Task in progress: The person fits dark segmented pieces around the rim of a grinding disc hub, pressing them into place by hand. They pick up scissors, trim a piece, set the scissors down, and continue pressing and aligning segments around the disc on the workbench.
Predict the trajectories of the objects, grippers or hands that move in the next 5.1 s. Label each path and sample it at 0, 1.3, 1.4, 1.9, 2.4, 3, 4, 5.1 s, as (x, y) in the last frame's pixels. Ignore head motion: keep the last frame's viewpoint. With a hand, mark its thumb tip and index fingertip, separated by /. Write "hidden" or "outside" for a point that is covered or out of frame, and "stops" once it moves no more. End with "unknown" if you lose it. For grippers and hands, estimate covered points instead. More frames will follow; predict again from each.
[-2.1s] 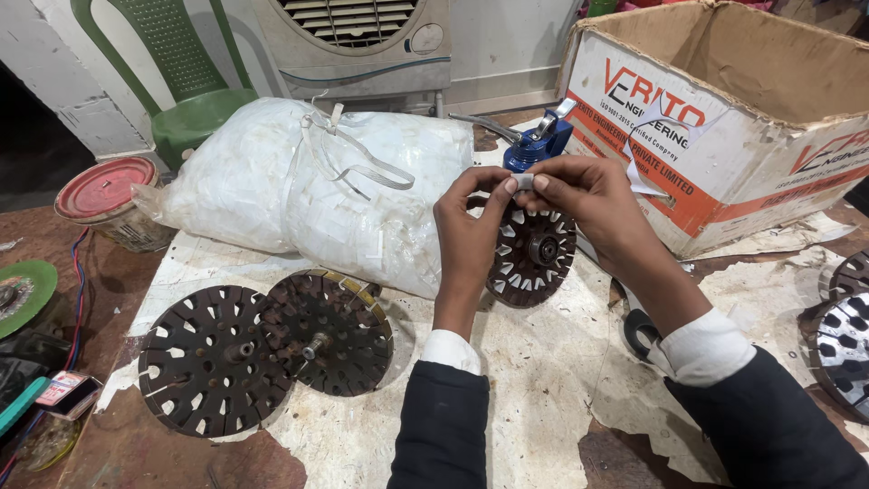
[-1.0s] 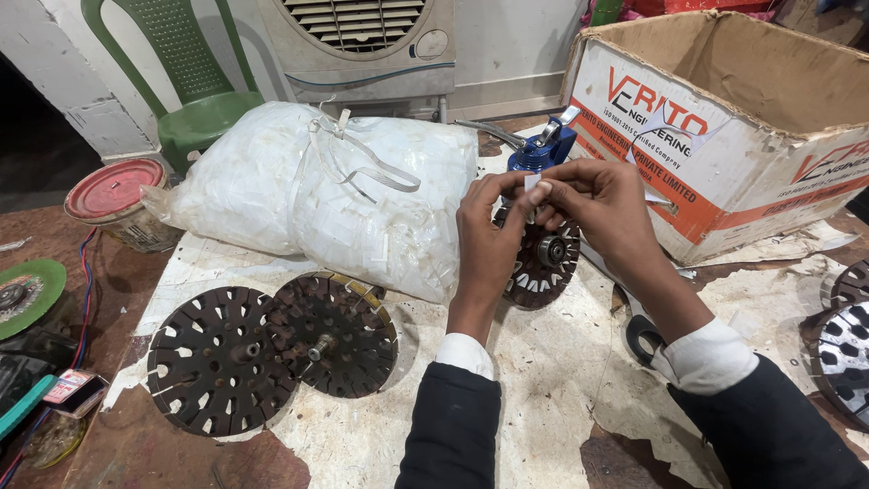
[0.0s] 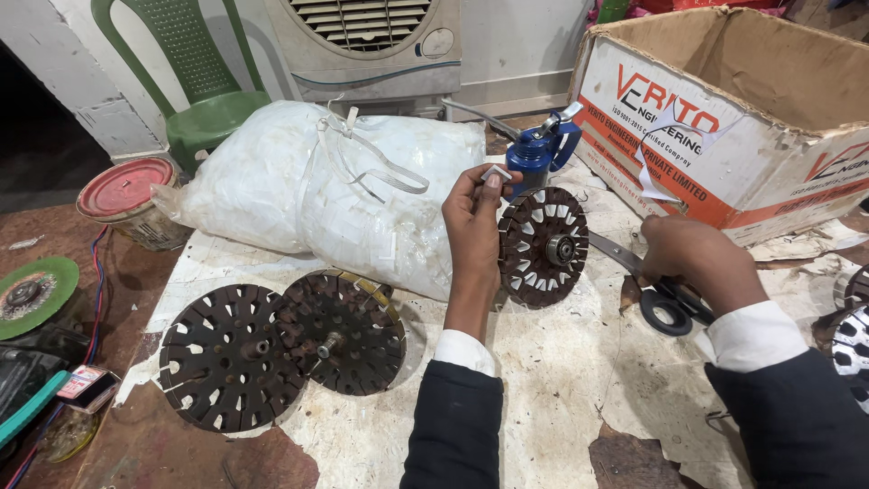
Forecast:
large black-handled scissors: (644, 272) (660, 247) (643, 252) (691, 148) (613, 159) (524, 221) (487, 254) (485, 254)
left hand: (499, 174)/(506, 168) (486, 181)/(478, 169) (486, 181)/(478, 169) (491, 180)/(486, 171) (498, 174)/(496, 167) (485, 172)/(481, 159) (434, 176)/(438, 167) (434, 180)/(436, 168)
right hand: (648, 284)/(654, 258) (702, 250)/(666, 225) (680, 252)/(649, 220) (720, 196)/(701, 129) (604, 203)/(610, 113) (541, 241)/(510, 198) (563, 236)/(471, 262) (548, 240)/(475, 263)

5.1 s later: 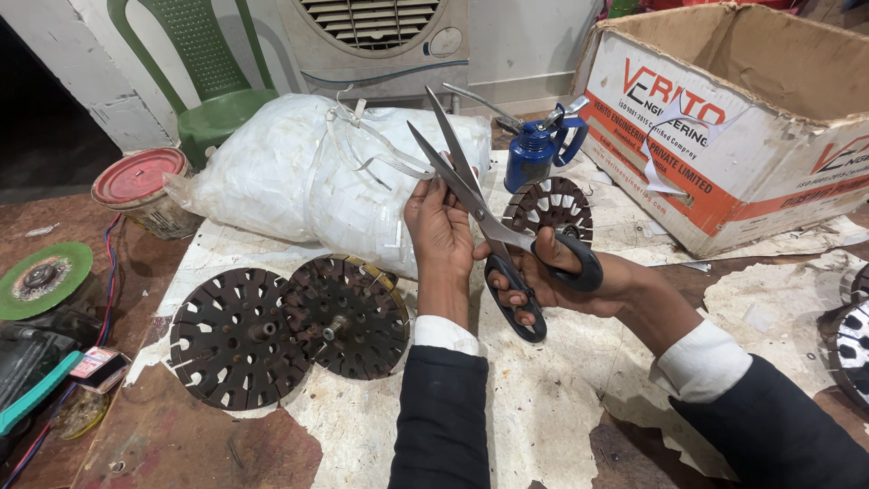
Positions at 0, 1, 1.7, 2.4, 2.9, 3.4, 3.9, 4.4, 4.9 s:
right hand: (552, 232)/(479, 256) (532, 232)/(478, 256) (519, 235)/(478, 255) (516, 237)/(485, 253) (517, 242)/(482, 255) (514, 246)/(479, 255) (512, 250)/(475, 253) (521, 235)/(482, 258) (511, 245)/(481, 260)

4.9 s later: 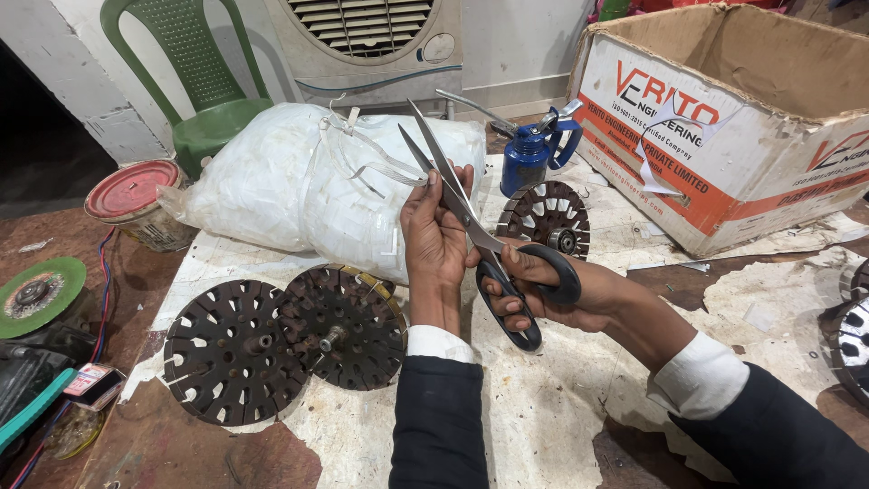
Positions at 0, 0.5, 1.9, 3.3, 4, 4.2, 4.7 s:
large black-handled scissors: (475, 232) (473, 230) (468, 230) (464, 232) (629, 182) (632, 199) (640, 217)
left hand: (432, 177)/(443, 172) (424, 175)/(441, 166) (417, 177)/(428, 174) (426, 182)/(433, 175) (459, 171)/(454, 162) (475, 174)/(467, 160) (477, 176)/(478, 156)
right hand: (508, 249)/(479, 265) (519, 230)/(467, 266) (510, 239)/(457, 269) (501, 254)/(462, 269) (603, 230)/(640, 207) (609, 256)/(644, 233) (654, 267)/(655, 246)

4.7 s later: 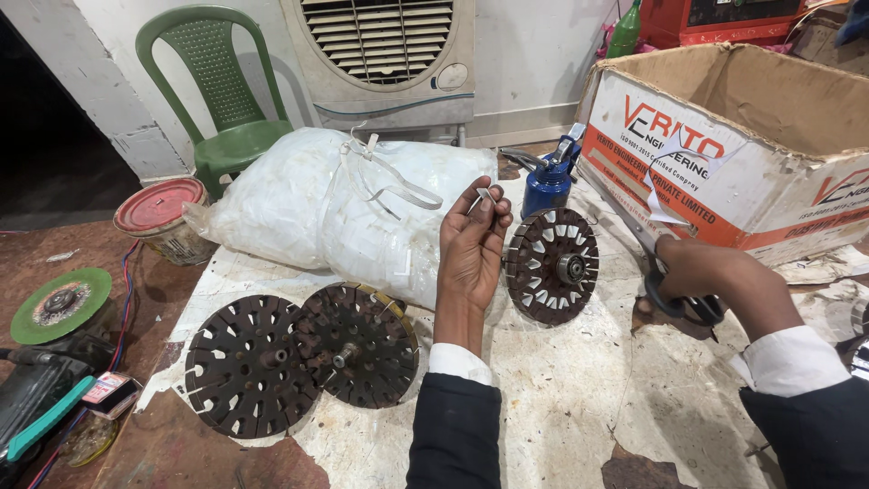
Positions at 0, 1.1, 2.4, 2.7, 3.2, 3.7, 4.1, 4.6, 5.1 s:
small white insulation paper piece: (482, 197) (541, 195) (548, 198) (543, 197) (548, 212) (542, 205) (538, 208) (536, 223) (534, 225)
large black-handled scissors: (649, 244) (650, 308) stops
left hand: (488, 200)/(489, 181) (519, 183)/(526, 183) (542, 202)/(540, 192) (535, 200)/(532, 194) (541, 207)/(541, 201) (532, 204)/(532, 197) (531, 207)/(534, 199) (521, 207)/(534, 207) (521, 208)/(532, 227)
right hand: (664, 294)/(665, 273) (559, 198)/(555, 186) (563, 201)/(558, 180) (557, 208)/(562, 194) (562, 213)/(563, 214) (549, 227)/(548, 195) (547, 229)/(542, 207) stops

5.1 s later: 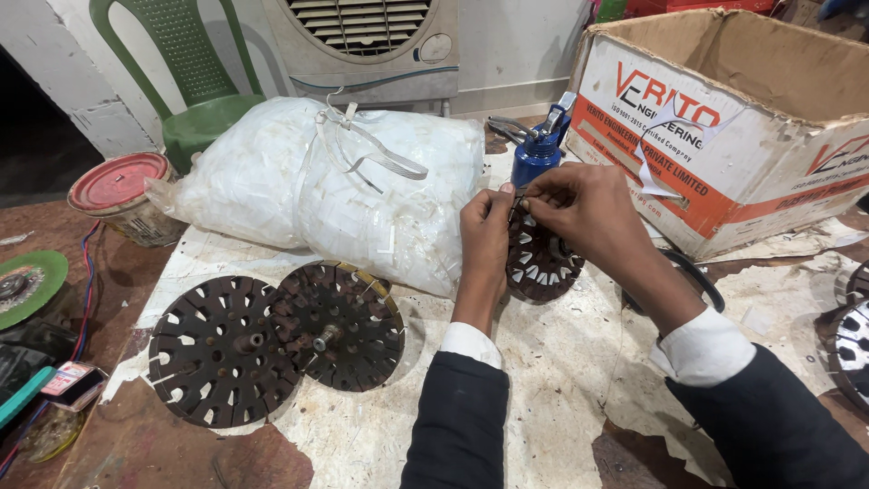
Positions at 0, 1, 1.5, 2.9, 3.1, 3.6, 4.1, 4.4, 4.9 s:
left hand: (508, 184)/(519, 204) (551, 208)/(518, 193) (528, 197)/(514, 194) (509, 202)/(517, 194) (505, 198)/(518, 192) (507, 200)/(518, 191) (504, 195)/(526, 196) (500, 205)/(516, 196) (507, 194)/(526, 198)
right hand: (530, 205)/(531, 189) (539, 258)/(526, 173) (534, 261)/(521, 177) (541, 206)/(544, 193) (536, 206)/(538, 192) (529, 200)/(534, 193) (530, 198)/(537, 166) (534, 204)/(520, 190) (542, 200)/(527, 193)

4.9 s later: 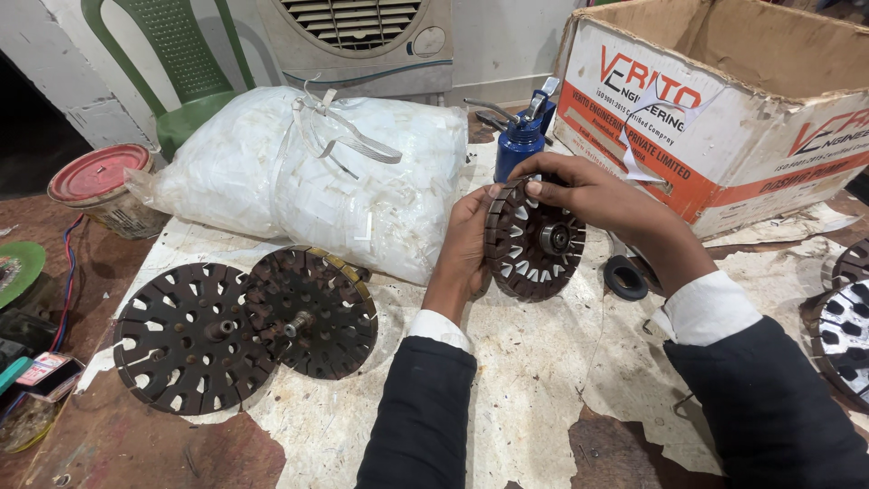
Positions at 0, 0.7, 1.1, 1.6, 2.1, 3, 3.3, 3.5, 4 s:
dark slotted disc with white inserts: (535, 238) (539, 241) (547, 229) (550, 221) (551, 225) (557, 206) stops
left hand: (495, 184)/(514, 188) (471, 164)/(491, 157) (505, 164)/(515, 155) (552, 201)/(527, 164) (524, 181)/(513, 168) (523, 191)/(526, 175) (523, 189)/(529, 176) (521, 188)/(526, 180) (510, 191)/(515, 189)
right hand: (529, 189)/(514, 182) (498, 172)/(484, 141) (605, 97)/(598, 93) (706, 71)/(726, 51) (543, 219)/(537, 189) (548, 186)/(548, 170) (548, 182)/(542, 169) (547, 182)/(545, 170) (536, 180)/(528, 152)

